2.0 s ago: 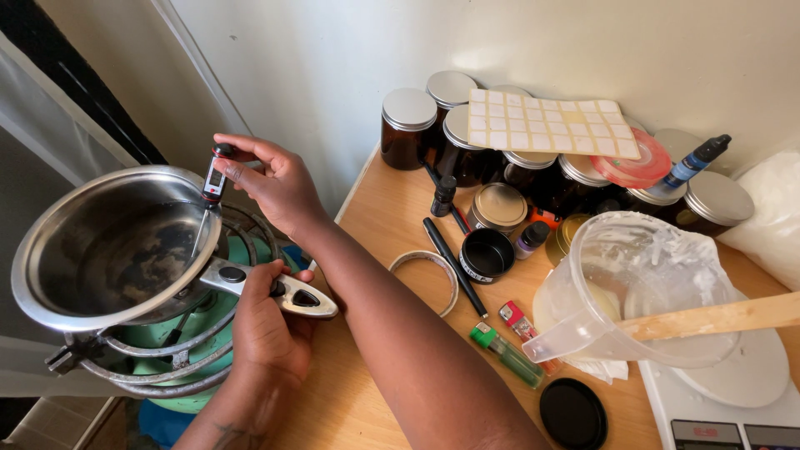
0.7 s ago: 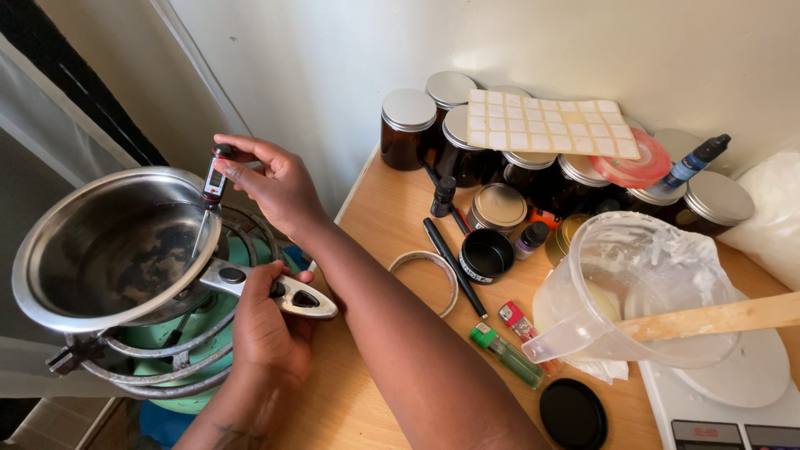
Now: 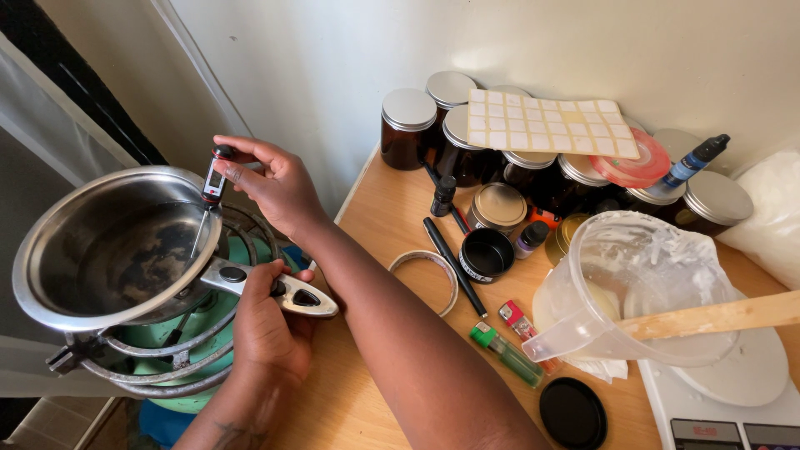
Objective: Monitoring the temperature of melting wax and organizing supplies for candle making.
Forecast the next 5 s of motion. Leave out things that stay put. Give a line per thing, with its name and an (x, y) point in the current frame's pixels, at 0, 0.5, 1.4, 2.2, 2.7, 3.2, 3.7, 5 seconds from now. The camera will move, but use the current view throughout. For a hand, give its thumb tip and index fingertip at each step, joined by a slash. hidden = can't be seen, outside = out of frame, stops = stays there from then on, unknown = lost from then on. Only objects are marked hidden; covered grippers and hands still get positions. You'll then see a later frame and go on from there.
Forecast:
stainless steel saucepan: (126, 251) (127, 251) (127, 252) (127, 268) (116, 270) (107, 265) (117, 258) (97, 280)
digital probe thermometer: (212, 191) (213, 191) (213, 192) (249, 197) (280, 239) (364, 286) (380, 256) (377, 272)
left hand: (280, 262)/(280, 270) (280, 262)/(280, 268) (280, 262)/(280, 268) (285, 271)/(288, 281) (274, 269)/(273, 279) (271, 259)/(268, 269) (280, 256)/(262, 266) (176, 375)/(129, 371)
right hand: (219, 167)/(214, 140) (217, 165)/(214, 138) (218, 167)/(214, 138) (276, 176)/(289, 136) (310, 234)/(318, 206) (357, 330)/(360, 324) (348, 308)/(358, 297) (274, 301)/(288, 298)

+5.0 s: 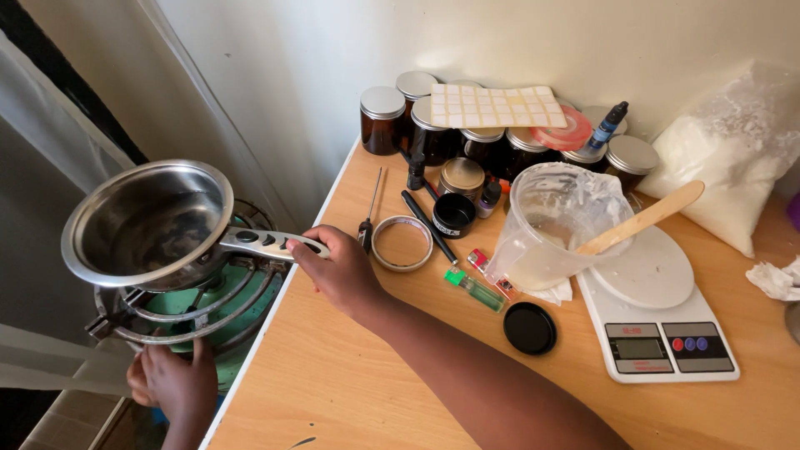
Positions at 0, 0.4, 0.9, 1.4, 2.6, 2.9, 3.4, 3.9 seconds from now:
left hand: (201, 336)/(158, 337) (195, 340)/(184, 341) (173, 334)/(176, 347) (190, 336)/(187, 345) (140, 366)/(123, 375) (207, 270)/(230, 277) (264, 226)/(268, 222) (262, 230)/(260, 228)
right hand: (289, 243)/(299, 248) (292, 243)/(302, 248) (290, 245)/(299, 254) (292, 246)/(300, 250) (298, 236)/(298, 250) (299, 245)/(288, 255) (290, 265)/(293, 264) (276, 267)/(287, 262)

